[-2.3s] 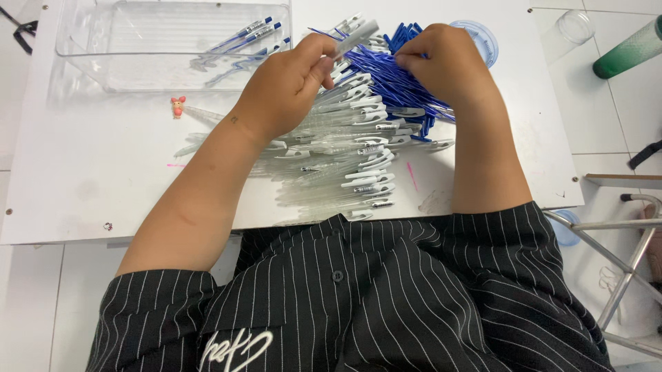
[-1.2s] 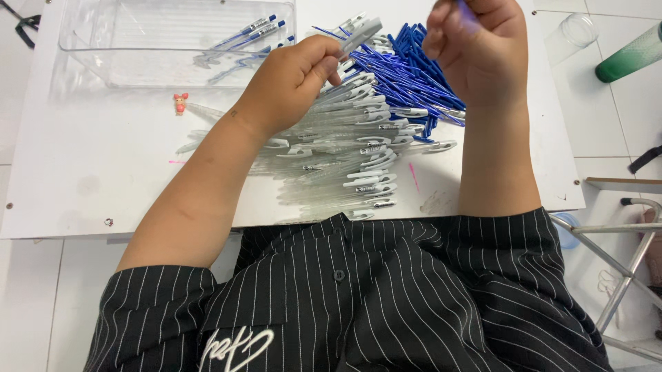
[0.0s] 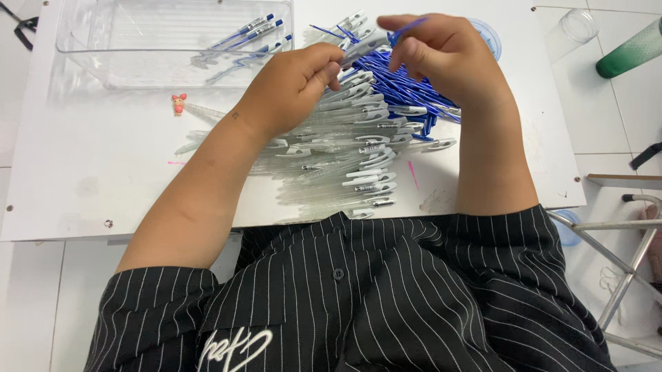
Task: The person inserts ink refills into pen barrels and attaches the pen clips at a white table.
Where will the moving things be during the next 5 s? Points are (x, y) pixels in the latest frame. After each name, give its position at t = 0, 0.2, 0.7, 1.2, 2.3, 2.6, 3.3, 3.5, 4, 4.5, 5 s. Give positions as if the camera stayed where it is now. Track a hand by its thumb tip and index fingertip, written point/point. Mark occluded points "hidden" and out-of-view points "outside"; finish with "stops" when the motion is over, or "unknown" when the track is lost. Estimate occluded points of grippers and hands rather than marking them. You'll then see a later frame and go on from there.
clear pen barrel with white clip: (354, 53) (348, 42) (352, 49) (352, 49) (354, 62) (352, 48) (352, 57) (351, 48) (345, 41) (257, 40) (155, 38)
dark blue pen plunger: hidden hidden hidden (414, 23) (394, 46) (400, 34) (388, 44) (387, 38) (383, 31) hidden hidden
left hand: (333, 66)/(343, 73) (327, 60)/(335, 70) (330, 66)/(339, 65) (330, 65)/(343, 68) (331, 69)/(341, 75) (328, 61)/(333, 72) (331, 65)/(330, 81) (324, 62)/(326, 75) (325, 51)/(332, 51) (222, 7)/(215, 5) (337, 101)/(318, 110)
right hand: (397, 48)/(394, 68) (429, 27)/(435, 45) (423, 56)/(417, 61) (420, 19)/(414, 1) (393, 43)/(390, 46) (407, 28)/(398, 43) (399, 28)/(388, 25) (400, 27)/(403, 36) (390, 31)/(392, 30) (476, 11)/(476, 28) (468, 49)/(467, 49)

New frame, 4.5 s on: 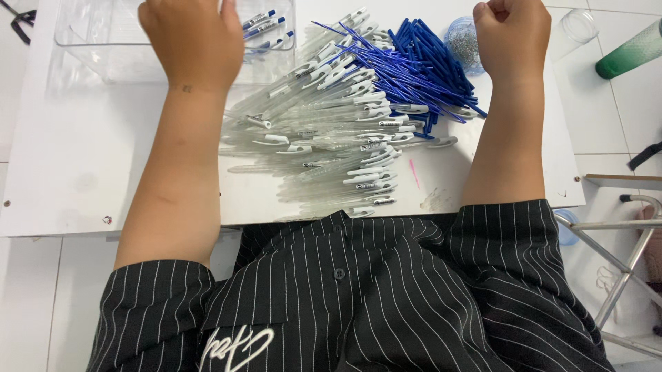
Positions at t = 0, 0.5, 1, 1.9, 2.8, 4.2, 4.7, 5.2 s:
clear pen barrel with white clip: (259, 32) (153, 28) stops
clear pen barrel with white clip: hidden hidden (349, 72) (358, 53) (348, 30) (348, 39) (348, 45) (353, 56)
left hand: outside (339, 96)/(320, 105) (332, 80)/(327, 83) (331, 61)/(343, 58) (330, 52)/(330, 44) (328, 59)/(327, 47) (331, 62)/(329, 53) (334, 71)/(334, 60)
right hand: (481, 5)/(481, 23) (472, 44)/(471, 44) (468, 43)/(474, 50) (399, 37)/(394, 37) (391, 57)/(390, 47) outside/(451, 15) (437, 12)/(432, 20) (403, 38)/(395, 30)

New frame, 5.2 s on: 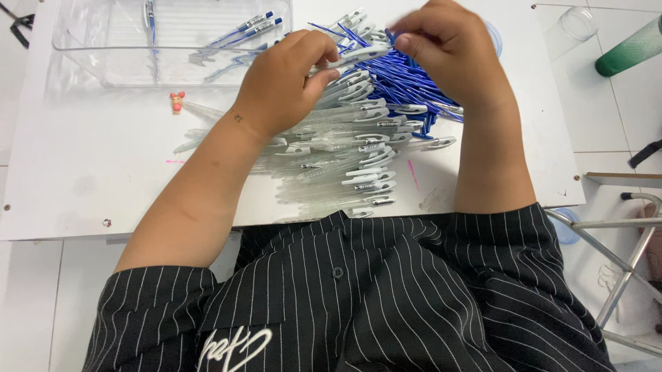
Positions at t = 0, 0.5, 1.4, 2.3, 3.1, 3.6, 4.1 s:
clear pen barrel with white clip: (350, 58) (347, 53) (334, 45) (341, 54) (342, 48) (314, 17) (194, 21)
left hand: (331, 73)/(330, 61) (330, 68)/(335, 55) (324, 58)/(327, 51) (329, 68)/(331, 62) (328, 62)/(328, 56) (301, 32)/(301, 19) (282, 27)/(285, 15)
right hand: (399, 39)/(392, 32) (391, 40)/(394, 42) (406, 26)/(402, 31) (391, 38)/(387, 44) (391, 33)/(393, 41) outside/(417, 7) outside/(507, 26)

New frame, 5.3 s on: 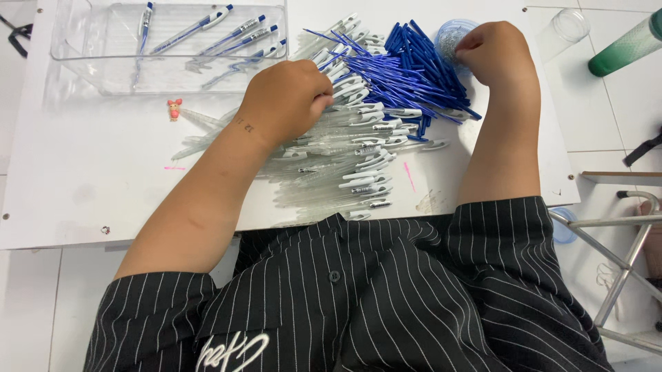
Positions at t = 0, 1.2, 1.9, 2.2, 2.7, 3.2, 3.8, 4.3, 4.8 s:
clear pen barrel with white clip: hidden (347, 74) (348, 56) (347, 63) (344, 47) (333, 35) (348, 56) (340, 48) (343, 55)
thin blue ink refill: hidden hidden hidden hidden hidden hidden (411, 28) (420, 33) (426, 23)
left hand: (328, 95)/(326, 104) (331, 82)/(334, 81) (331, 69)/(344, 54) (331, 73)/(343, 58) (324, 62)/(335, 51) (320, 56)/(328, 50) (337, 71)/(347, 72) (327, 61)/(335, 62) (330, 65)/(341, 69)
right hand: (464, 54)/(454, 53) (493, 37)/(470, 39) (421, 21)/(413, 16) (380, 42)/(377, 40) (390, 42)/(393, 50) (396, 66)/(387, 64) (420, 13)/outside (426, 28)/outside outside/(431, 10)

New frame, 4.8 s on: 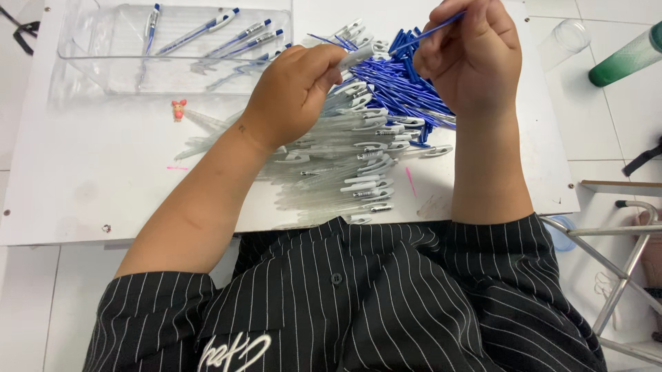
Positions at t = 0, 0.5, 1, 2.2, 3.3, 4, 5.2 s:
clear pen barrel with white clip: (350, 60) (349, 59) (353, 69) (349, 56) (351, 56) (317, 43) (343, 78)
dark blue pen plunger: hidden hidden hidden (432, 44) (398, 74) (351, 58) (374, 64)
left hand: (337, 69)/(347, 73) (335, 70)/(349, 70) (339, 79)/(353, 75) (335, 69)/(345, 74) (337, 68)/(350, 67) (336, 64)/(337, 58) (345, 93)/(317, 104)
right hand: (477, 5)/(438, 18) (462, 6)/(427, 20) (434, 20)/(406, 31) (446, 18)/(443, 33) (388, 43)/(380, 45) (368, 63)/(362, 57) (388, 58)/(382, 61)

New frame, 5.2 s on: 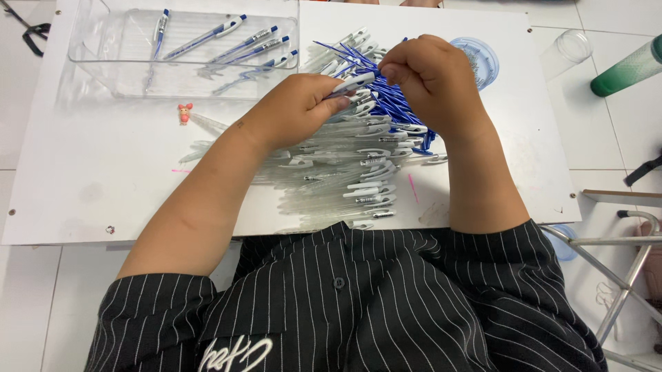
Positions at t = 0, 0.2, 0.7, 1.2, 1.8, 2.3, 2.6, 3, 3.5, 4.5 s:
clear pen barrel with white clip: (346, 86) (346, 86) (353, 69) (354, 70) (347, 58) (256, 52) (205, 48) stops
dark blue pen plunger: (378, 73) (380, 69) (388, 56) (387, 51) (386, 45) hidden hidden hidden hidden hidden
left hand: (348, 101)/(321, 112) (344, 101)/(319, 110) (339, 87)/(322, 100) (338, 86)/(319, 105) (330, 70)/(331, 70) (248, 26)/(234, 34) (330, 103)/(316, 104) (325, 115)/(316, 109) (320, 105)/(315, 114) (323, 99)/(323, 102)
right hand: (391, 67)/(386, 71) (385, 66)/(384, 76) (401, 50)/(396, 58) (396, 58)/(392, 63) (402, 46)/(398, 45) (448, 28)/(441, 27) (480, 25)/(473, 38) (483, 52)/(486, 62) (467, 71)/(468, 74) (485, 55)/(481, 61)

